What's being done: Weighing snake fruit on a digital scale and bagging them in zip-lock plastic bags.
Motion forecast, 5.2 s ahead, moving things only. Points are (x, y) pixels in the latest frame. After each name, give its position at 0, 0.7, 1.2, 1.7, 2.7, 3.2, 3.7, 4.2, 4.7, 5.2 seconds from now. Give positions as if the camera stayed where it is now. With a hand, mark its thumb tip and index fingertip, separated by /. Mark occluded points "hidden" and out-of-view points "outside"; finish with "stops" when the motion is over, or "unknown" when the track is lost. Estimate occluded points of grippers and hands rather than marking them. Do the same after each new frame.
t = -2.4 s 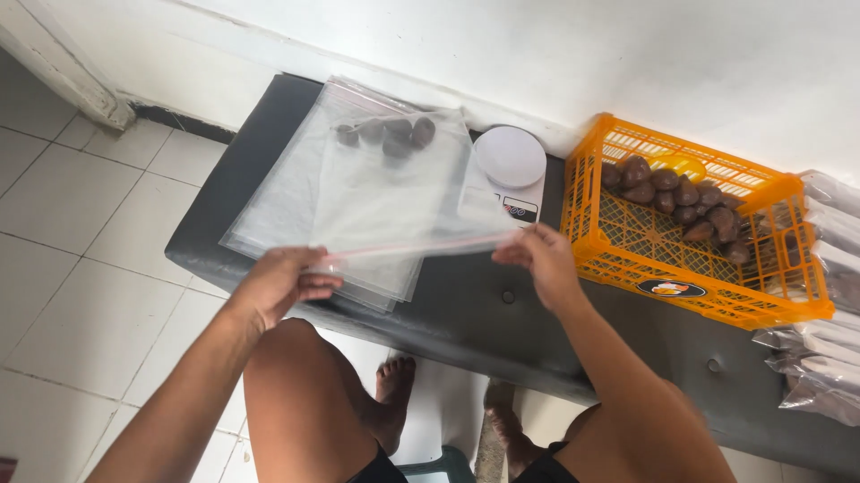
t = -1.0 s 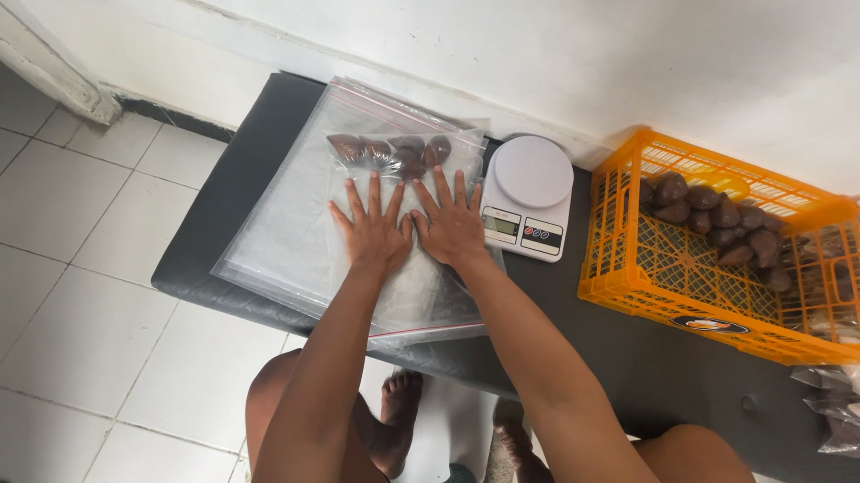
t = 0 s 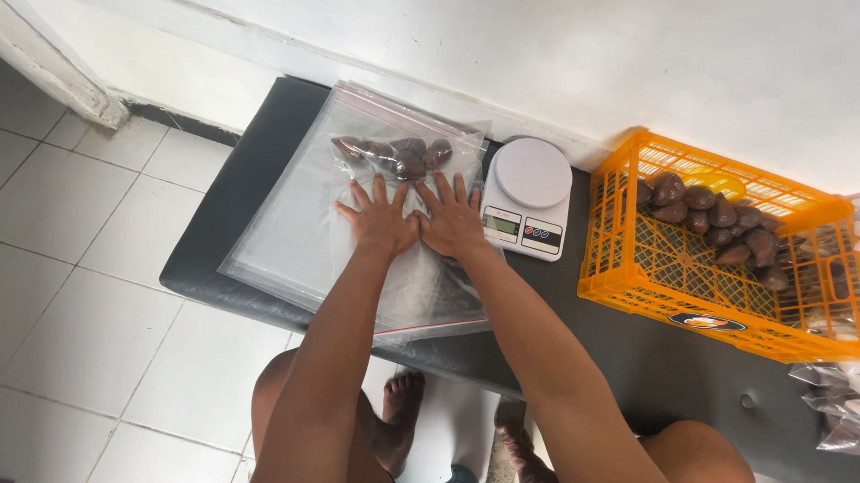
clear zip-lock bag with snake fruit: (406, 215) (406, 220) (404, 221) (414, 228) (420, 229) (417, 227) (416, 224) (417, 226) (414, 226) (412, 221)
left hand: (410, 216)/(403, 186) (413, 225)/(390, 186) (423, 266)/(390, 223) (364, 350)/(367, 334) (341, 343)/(356, 326) (346, 319)/(344, 309) (387, 335)/(403, 319) (425, 349)/(433, 317) (383, 334)/(391, 317) (377, 322)/(383, 315)
right hand: (415, 211)/(416, 183) (421, 217)/(419, 180) (426, 252)/(428, 221) (516, 335)/(510, 320) (520, 317)/(508, 313) (513, 309)/(512, 303) (507, 309)/(505, 305) (465, 339)/(455, 313) (461, 331)/(459, 315) (470, 311)/(458, 308)

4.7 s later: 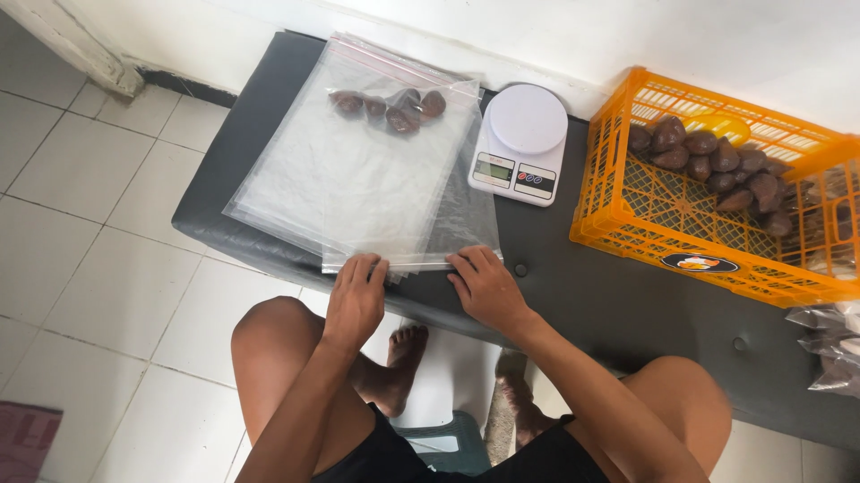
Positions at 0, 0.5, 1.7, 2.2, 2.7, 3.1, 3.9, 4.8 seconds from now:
clear zip-lock bag with snake fruit: (406, 173) (404, 170) (403, 166) (402, 161) (398, 164) (401, 160) stops
left hand: (378, 279)/(386, 262) (372, 268)/(378, 262) (359, 265)/(365, 251) (360, 245)/(358, 241) (355, 258)/(357, 246) (343, 239)/(344, 223) (338, 227)/(334, 222) (369, 233)/(369, 228)
right hand: (450, 274)/(449, 259) (461, 257)/(449, 255) (459, 252)/(458, 250) (462, 232)/(459, 231) (460, 239)/(462, 239) (474, 222)/(476, 221) (480, 223)/(480, 219) (484, 218)/(480, 218)

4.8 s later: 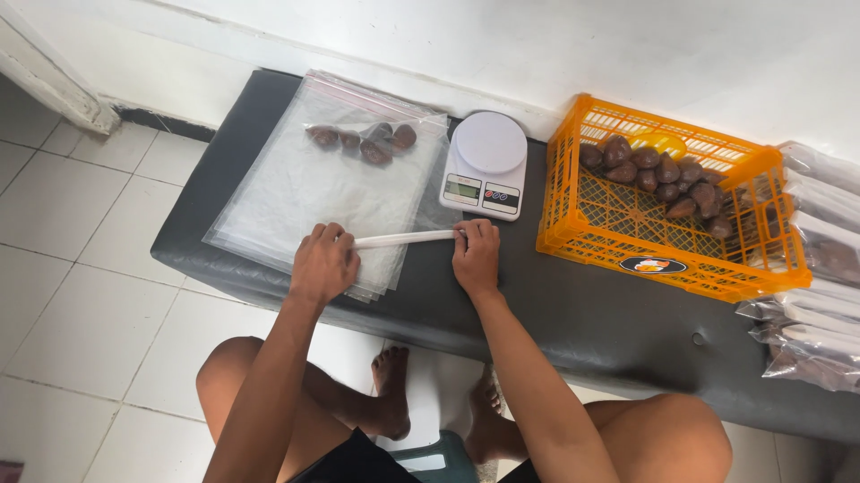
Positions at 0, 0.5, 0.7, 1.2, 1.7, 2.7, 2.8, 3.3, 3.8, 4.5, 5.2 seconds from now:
left hand: (350, 251)/(349, 247) (344, 240)/(348, 228) (345, 242)/(350, 236) (348, 231)/(347, 231) (355, 234)/(357, 231) (359, 233)/(359, 228) (357, 231)/(359, 227) (360, 231)/(360, 229) (350, 221)/(348, 218) (332, 220)/(339, 214) (339, 213)/(341, 207)

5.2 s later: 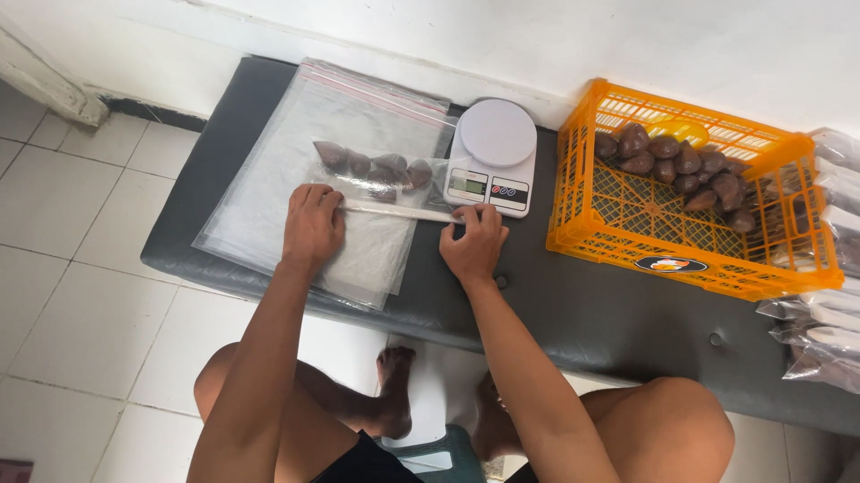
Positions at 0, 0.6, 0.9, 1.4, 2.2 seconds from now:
clear zip-lock bag with snake fruit: (379, 181) (382, 188) (385, 188) (391, 180) (399, 181)
left hand: (336, 211)/(338, 204) (336, 199)/(341, 197) (346, 204)/(345, 202) (352, 197)/(348, 195) (361, 184)/(355, 184)
right hand: (454, 226)/(456, 220) (462, 219)/(465, 215) (455, 227)/(459, 219) (458, 219)/(460, 220) (438, 186)/(429, 180)

